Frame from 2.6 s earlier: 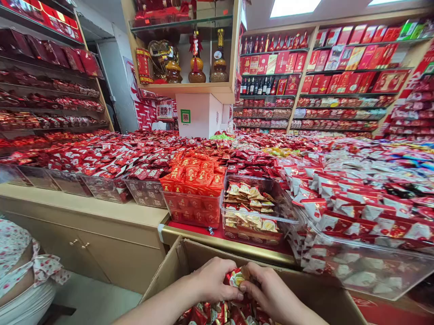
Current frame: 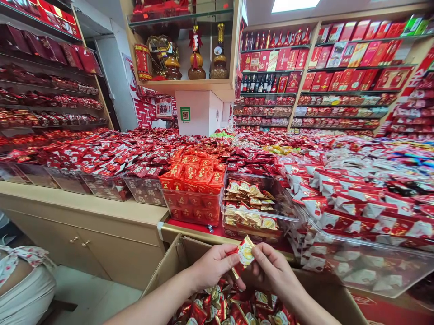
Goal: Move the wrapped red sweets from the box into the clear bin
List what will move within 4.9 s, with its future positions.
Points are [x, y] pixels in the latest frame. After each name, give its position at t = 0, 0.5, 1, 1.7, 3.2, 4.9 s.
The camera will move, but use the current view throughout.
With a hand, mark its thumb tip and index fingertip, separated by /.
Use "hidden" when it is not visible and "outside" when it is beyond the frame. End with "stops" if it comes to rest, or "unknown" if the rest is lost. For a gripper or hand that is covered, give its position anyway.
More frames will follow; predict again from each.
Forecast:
red and gold wrapped sweet: [245, 253] [244, 260] [239, 261] [235, 265] hidden hidden
left hand: [243, 256]/[253, 259] [238, 249]/[237, 256] [237, 247]/[236, 253] [231, 239]/[234, 243] [225, 235]/[235, 250] [222, 314]/[224, 314]
right hand: [253, 249]/[253, 262] [248, 272]/[246, 245] [246, 278]/[245, 273] [249, 279]/[239, 278] [259, 193]/[260, 194] unknown

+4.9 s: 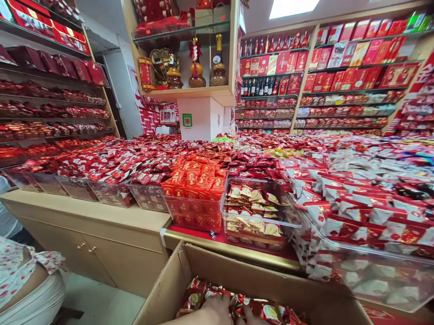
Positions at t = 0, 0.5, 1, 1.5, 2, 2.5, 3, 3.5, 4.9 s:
red and gold wrapped sweet: hidden hidden hidden [238, 269] [241, 250] [241, 250] [240, 256] [241, 257] [244, 267]
left hand: outside outside/[232, 324] outside [248, 287]/[249, 275] [240, 255]/[237, 250] [237, 250]/[236, 251] [241, 257]/[238, 257] [241, 257]/[238, 256] [243, 264]/[236, 271]

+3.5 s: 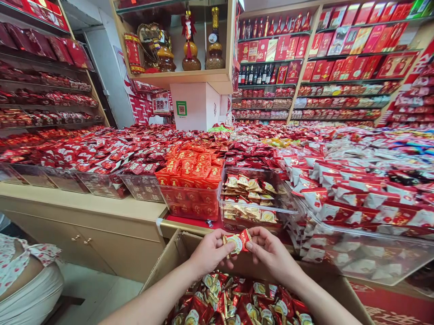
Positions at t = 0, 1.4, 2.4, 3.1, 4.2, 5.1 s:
red and gold wrapped sweet: [237, 243] [240, 252] [237, 248] hidden hidden hidden
left hand: [237, 243]/[234, 242] [239, 250]/[232, 256] [238, 245]/[233, 255] [234, 251]/[238, 265] [219, 313]/[224, 305] [235, 284]/[235, 282]
right hand: [247, 242]/[245, 237] [248, 239]/[249, 235] [245, 260]/[237, 253] [259, 174]/[256, 176] [228, 302]/[230, 301] [245, 318]/[235, 289]

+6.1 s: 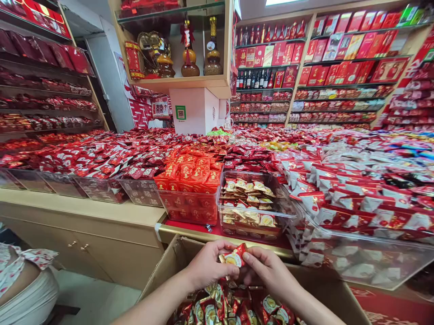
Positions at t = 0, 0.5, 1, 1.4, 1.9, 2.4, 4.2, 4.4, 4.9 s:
red and gold wrapped sweet: [235, 258] [238, 252] [236, 243] [236, 243] [240, 242] hidden hidden hidden hidden
left hand: [241, 270]/[239, 253] [240, 258]/[243, 257] [230, 243]/[241, 252] [228, 248]/[240, 249] [219, 235]/[238, 253] [224, 244]/[242, 273] unknown
right hand: [243, 252]/[241, 266] [243, 255]/[241, 256] [242, 269]/[239, 257] [247, 263]/[237, 261] [254, 264]/[248, 263] [248, 181]/[244, 184] [217, 271]/[219, 271] [242, 299]/[236, 293] [248, 313]/[244, 289]

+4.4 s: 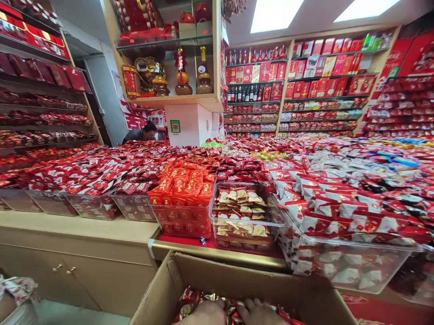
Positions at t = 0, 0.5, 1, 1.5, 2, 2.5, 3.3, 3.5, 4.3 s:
red and gold wrapped sweet: hidden [234, 296] [234, 268] [235, 273] [240, 268] [239, 273] [231, 263] [255, 209] hidden
left hand: outside/[228, 323] [228, 306]/[236, 301] [226, 273]/[233, 255] [232, 267]/[235, 279] [231, 275]/[239, 264] [238, 296]/[244, 280] [222, 265]/[224, 249] [216, 260]/[221, 248] [231, 287]/[239, 280]
right hand: [241, 321]/[235, 314] outside/[242, 309] [241, 288]/[241, 293] [240, 277]/[241, 294] [241, 274]/[235, 264] [246, 263]/[244, 254] [248, 275]/[240, 276] [254, 218]/[252, 219] [253, 197]/[254, 199]

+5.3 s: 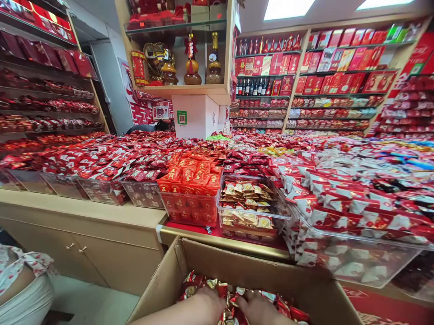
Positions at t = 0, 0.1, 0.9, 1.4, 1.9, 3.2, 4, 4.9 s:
red and gold wrapped sweet: hidden hidden [241, 268] [241, 264] [239, 269] [240, 279] [240, 282] hidden
right hand: [252, 316]/[238, 300] outside/[240, 303] [247, 259]/[247, 259] [245, 260]/[247, 259] [243, 287]/[234, 261] [256, 220]/[257, 216] [255, 207]/[258, 207] [251, 278]/[236, 257]

